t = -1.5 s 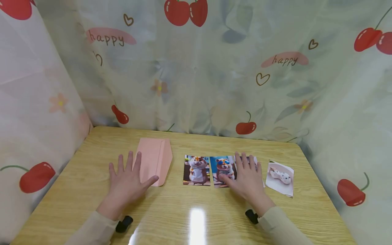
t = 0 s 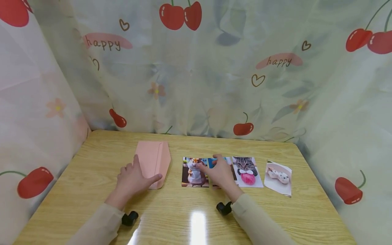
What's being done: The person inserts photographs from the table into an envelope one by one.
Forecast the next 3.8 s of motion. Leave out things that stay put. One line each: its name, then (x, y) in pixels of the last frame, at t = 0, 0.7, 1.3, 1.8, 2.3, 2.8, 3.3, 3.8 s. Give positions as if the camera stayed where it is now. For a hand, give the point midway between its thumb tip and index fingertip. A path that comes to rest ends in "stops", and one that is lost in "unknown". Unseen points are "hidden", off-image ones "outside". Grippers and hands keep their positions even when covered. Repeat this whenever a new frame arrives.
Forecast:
pink envelope: (153, 163) (153, 163) (155, 163) (154, 164) (156, 165) (162, 159) (168, 159) (169, 160)
photo of hamster in white shirt: (195, 172) (195, 172) (195, 172) (194, 172) (193, 171) (205, 162) (213, 149) (207, 146)
left hand: (149, 164) (151, 165) (151, 164) (147, 169) (145, 171) (151, 165) (157, 166) (158, 167)
right hand: (206, 158) (202, 163) (202, 165) (201, 168) (203, 167) (215, 160) (223, 152) (216, 151)

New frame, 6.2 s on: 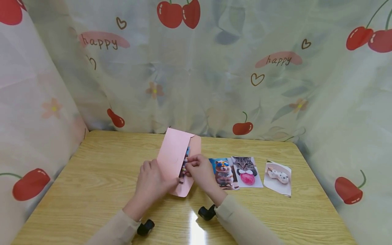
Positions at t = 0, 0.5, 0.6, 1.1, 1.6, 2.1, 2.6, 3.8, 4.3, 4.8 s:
pink envelope: (177, 161) (175, 161) (175, 161) (171, 161) stops
photo of hamster in white shirt: (184, 164) (182, 163) (181, 163) (177, 163) stops
left hand: (169, 171) (168, 171) (167, 171) (163, 171) stops
right hand: (187, 161) (184, 163) (185, 162) (198, 158) (224, 160) (229, 163) stops

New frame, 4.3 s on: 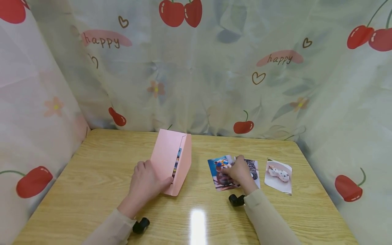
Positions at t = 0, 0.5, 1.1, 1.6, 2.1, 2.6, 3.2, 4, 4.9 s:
pink envelope: (171, 161) (171, 160) (172, 160) (173, 161) (173, 161) (173, 160) (173, 160) (179, 162) (179, 162)
photo of hamster with sunglasses: (223, 172) (223, 170) (220, 150) (203, 151) (196, 155) (191, 163) (186, 167) (185, 170) (185, 170)
right hand: (228, 163) (229, 163) (230, 148) (214, 147) (206, 150) (199, 157) (193, 162) (188, 163) (187, 162)

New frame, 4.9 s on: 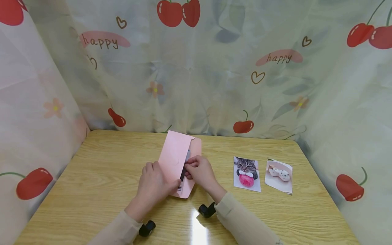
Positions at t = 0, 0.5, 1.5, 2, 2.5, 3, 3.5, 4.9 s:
photo of cat with pink ball: (247, 174) (247, 174) (247, 174) (244, 173) (242, 174) (239, 175) (238, 174) (223, 151)
right hand: (187, 162) (208, 154) (248, 158) (250, 160) (246, 162) (245, 173) (243, 172) (234, 151)

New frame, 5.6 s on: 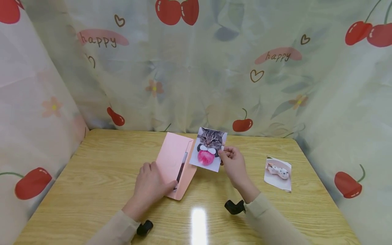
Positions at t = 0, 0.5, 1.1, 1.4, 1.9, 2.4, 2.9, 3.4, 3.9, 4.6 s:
photo of cat with pink ball: (208, 149) (199, 154) (190, 163) (187, 167) (184, 168) (184, 169) (183, 171) (182, 171) (180, 170) (176, 170)
right hand: (220, 149) (210, 153) (200, 161) (196, 164) (193, 162) (190, 164) (186, 166) (184, 165) (191, 159) (208, 155)

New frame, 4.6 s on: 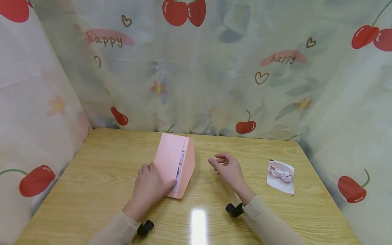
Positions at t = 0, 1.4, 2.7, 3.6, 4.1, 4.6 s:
photo of white game controller: (281, 177) (281, 177) (269, 173) (261, 174) (255, 174) (249, 170)
right hand: (212, 156) (271, 158) (272, 170) (262, 170) (262, 166) (255, 163)

